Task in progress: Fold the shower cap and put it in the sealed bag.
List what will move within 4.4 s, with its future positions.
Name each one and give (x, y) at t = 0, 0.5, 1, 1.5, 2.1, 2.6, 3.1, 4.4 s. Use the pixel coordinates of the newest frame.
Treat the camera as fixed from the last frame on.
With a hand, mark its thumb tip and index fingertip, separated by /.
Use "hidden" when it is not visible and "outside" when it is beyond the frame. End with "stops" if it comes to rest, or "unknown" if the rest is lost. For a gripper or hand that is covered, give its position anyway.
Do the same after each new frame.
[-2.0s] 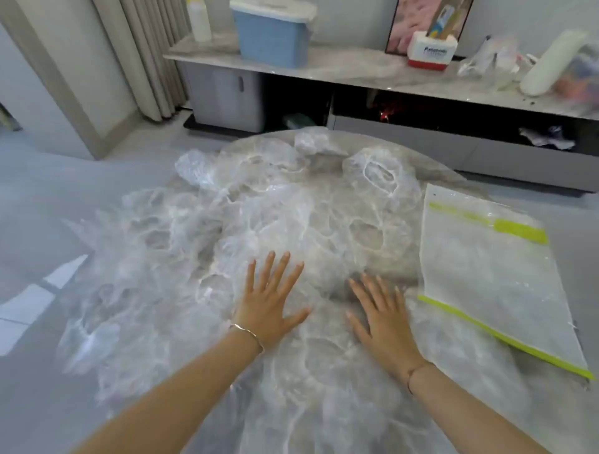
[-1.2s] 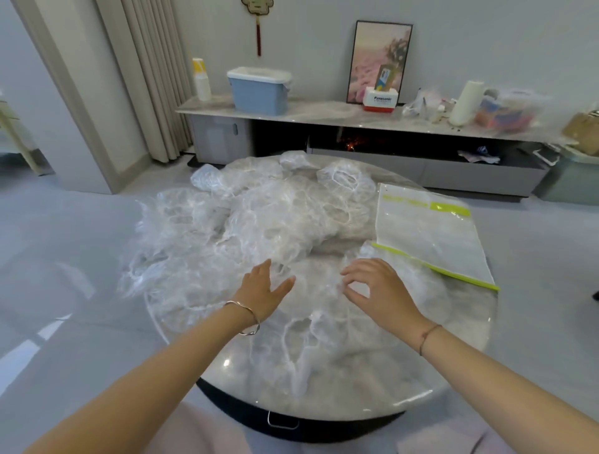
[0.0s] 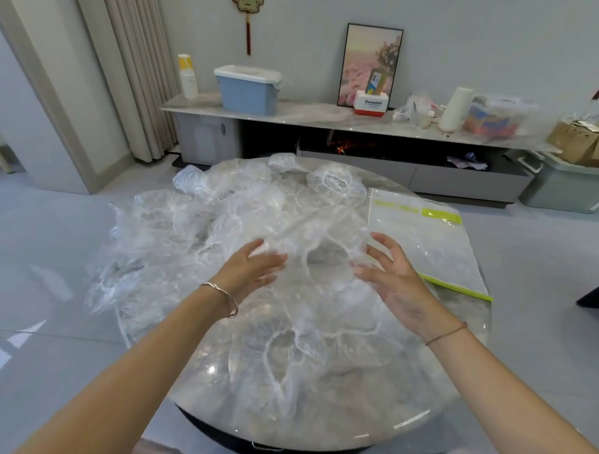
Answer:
clear plastic shower cap: (316, 255) (312, 257) (315, 275) (330, 260) (320, 318) (316, 313) (318, 334) (315, 333)
left hand: (285, 259)/(274, 240) (278, 252)/(271, 234) (314, 265)/(311, 260) (292, 250)/(285, 254) (288, 317)/(289, 309) (291, 300)/(282, 275) (311, 324)/(306, 309) (315, 330)/(310, 295)
right hand: (353, 271)/(366, 236) (359, 253)/(357, 246) (322, 281)/(321, 263) (370, 247)/(372, 247) (352, 332)/(352, 335) (349, 314)/(356, 294) (333, 338)/(329, 303) (322, 329)/(321, 297)

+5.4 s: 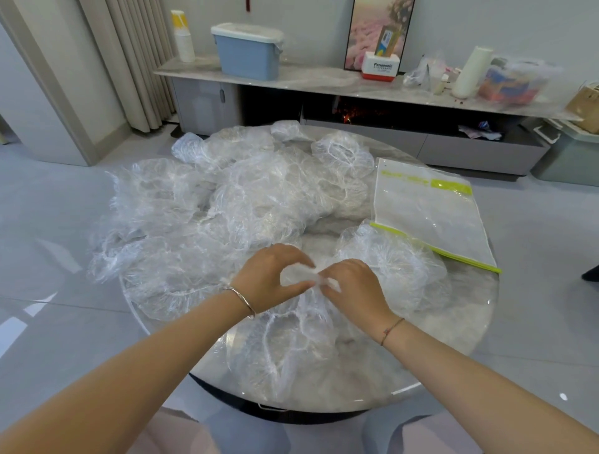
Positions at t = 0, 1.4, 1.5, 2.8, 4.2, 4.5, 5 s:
clear plastic shower cap: (311, 279) (316, 275) (311, 276) (308, 293) (337, 252) (375, 234) (478, 221)
left hand: (316, 281)/(315, 262) (303, 287)/(290, 256) (304, 286)/(293, 239) (307, 297)/(310, 271) (333, 261)/(329, 256) (375, 243)/(369, 233) (417, 216)/(413, 212)
right hand: (317, 278)/(316, 272) (325, 280)/(341, 240) (316, 274)/(323, 235) (308, 301)/(313, 267) (356, 234)/(360, 232) (384, 230)/(382, 234) (484, 211)/(486, 214)

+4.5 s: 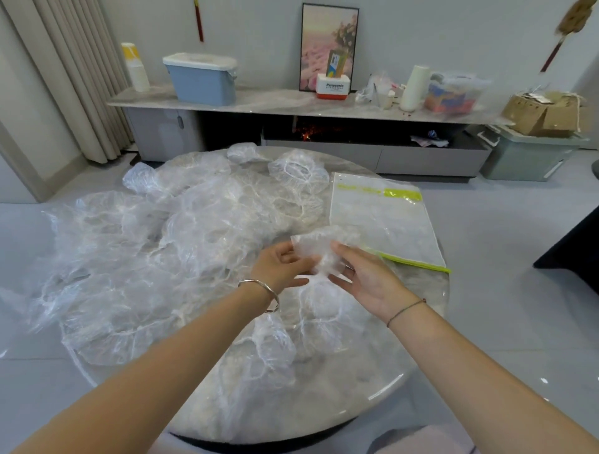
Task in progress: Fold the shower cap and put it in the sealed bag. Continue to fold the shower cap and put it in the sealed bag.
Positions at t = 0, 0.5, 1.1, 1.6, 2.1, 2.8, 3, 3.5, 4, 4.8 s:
clear plastic shower cap: (323, 248) (423, 226) (397, 242) (395, 238) (387, 233) (363, 205) stops
clear plastic shower cap: (257, 360) (257, 360) (257, 360) (257, 360) (257, 360) (257, 360) (257, 360) (257, 360) (275, 333) (277, 352)
clear zip bag with green seal: (384, 220) (384, 220) (379, 215) (379, 209) (386, 209) (388, 208) (388, 209) stops
left hand: (320, 258)/(315, 248) (368, 226)/(365, 222) (347, 242)/(348, 242) (355, 217)/(354, 219) (369, 205)/(371, 206) (374, 216)/(373, 221) (375, 235)/(371, 219) (261, 390)/(271, 300) (274, 372)/(261, 298) (257, 391)/(259, 318)
right hand: (328, 244)/(328, 248) (425, 216)/(429, 219) (398, 225)/(401, 231) (397, 224)/(394, 229) (389, 228)/(390, 229) (385, 230)/(386, 246) (400, 251)/(390, 251) (323, 313)/(315, 290) (288, 325)/(283, 303) (321, 368)/(280, 336)

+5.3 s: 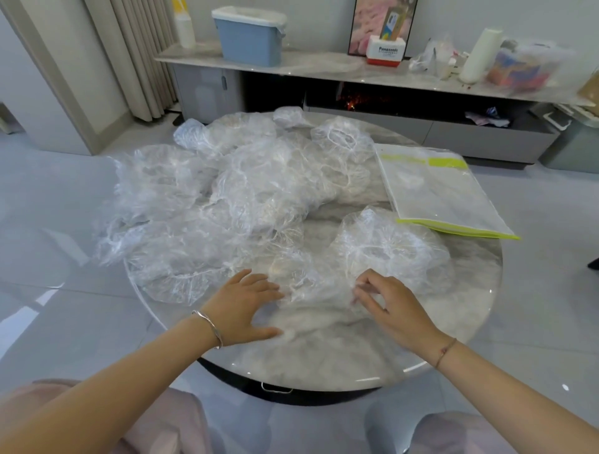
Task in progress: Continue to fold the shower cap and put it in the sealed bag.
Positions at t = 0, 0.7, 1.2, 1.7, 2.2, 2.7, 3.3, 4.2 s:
clear plastic shower cap: (316, 286) (310, 280) (307, 284) (312, 285) (306, 296) (305, 296) (293, 301) (300, 275)
left hand: (287, 332)/(287, 298) (276, 279)/(281, 286) (265, 279)/(259, 262) (299, 284)/(309, 256) (298, 299)/(300, 264) (300, 303)/(300, 267) (279, 308)/(269, 310) (273, 256)/(286, 279)
right hand: (349, 290)/(356, 295) (347, 285)/(349, 296) (348, 283)/(355, 290) (327, 275)/(321, 253) (311, 294)/(314, 274) (314, 300)/(311, 267) (312, 318)/(303, 316) (324, 264)/(319, 270)

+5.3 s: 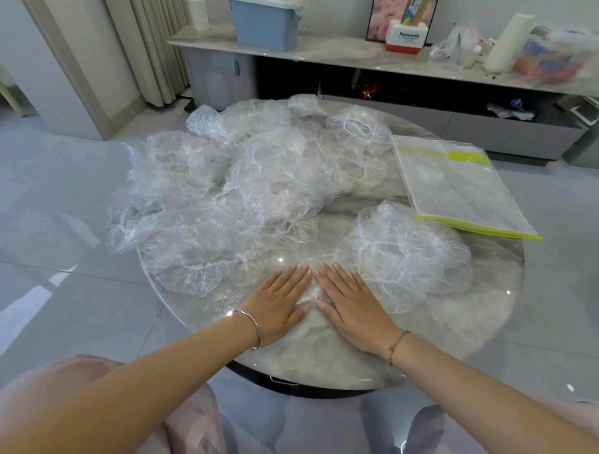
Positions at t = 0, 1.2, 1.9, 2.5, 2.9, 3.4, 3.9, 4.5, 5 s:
clear plastic shower cap: (313, 292) (312, 293) (322, 290) (323, 289) (324, 288) (331, 295) (340, 283) (519, 198) (506, 217)
left hand: (308, 305)/(312, 265) (315, 311)/(312, 266) (321, 324)/(321, 291) (314, 296)/(308, 273) (326, 299)/(320, 261) (323, 312)/(332, 291) (329, 282)/(325, 283) (437, 177)/(436, 170) (450, 219)/(445, 205)
right hand: (320, 300)/(317, 265) (317, 305)/(314, 267) (338, 299)/(330, 289) (337, 295)/(338, 267) (333, 297)/(343, 301) (344, 301)/(335, 289) (338, 304)/(339, 285) (516, 193)/(527, 202) (509, 209)/(515, 210)

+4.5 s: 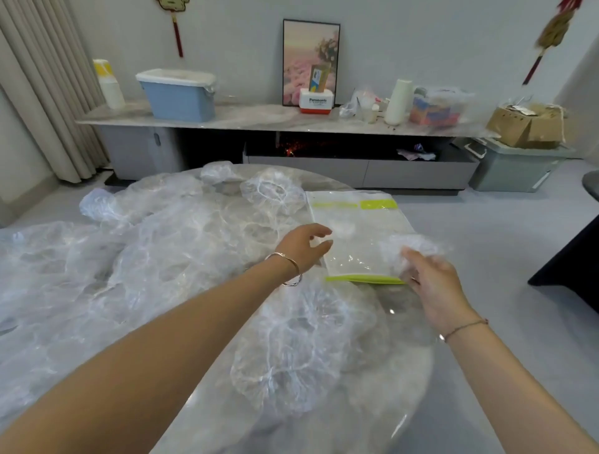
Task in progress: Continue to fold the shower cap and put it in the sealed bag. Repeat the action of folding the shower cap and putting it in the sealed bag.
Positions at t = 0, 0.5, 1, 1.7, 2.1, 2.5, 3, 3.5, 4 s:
clear plastic shower cap: (408, 253) (410, 267) (410, 266) (381, 268) (374, 260) (366, 251) stops
clear plastic shower cap: (299, 342) (299, 342) (299, 342) (299, 342) (299, 342) (299, 342) (299, 342) (299, 342) (222, 450)
left hand: (330, 242)/(331, 233) (362, 274)/(358, 259) (359, 243)/(354, 248) (360, 262)/(358, 265) (367, 277)/(366, 275) (361, 276)/(362, 269) (358, 309)/(349, 270) (275, 315)/(271, 276) (220, 446)/(235, 348)
right hand: (401, 250)/(410, 260) (407, 261)/(414, 259) (412, 257)/(405, 257) (378, 263)/(379, 261) (362, 301)/(358, 273) (354, 296)/(355, 260) (365, 307)/(359, 286) (290, 322)/(299, 295) (307, 441)/(260, 415)

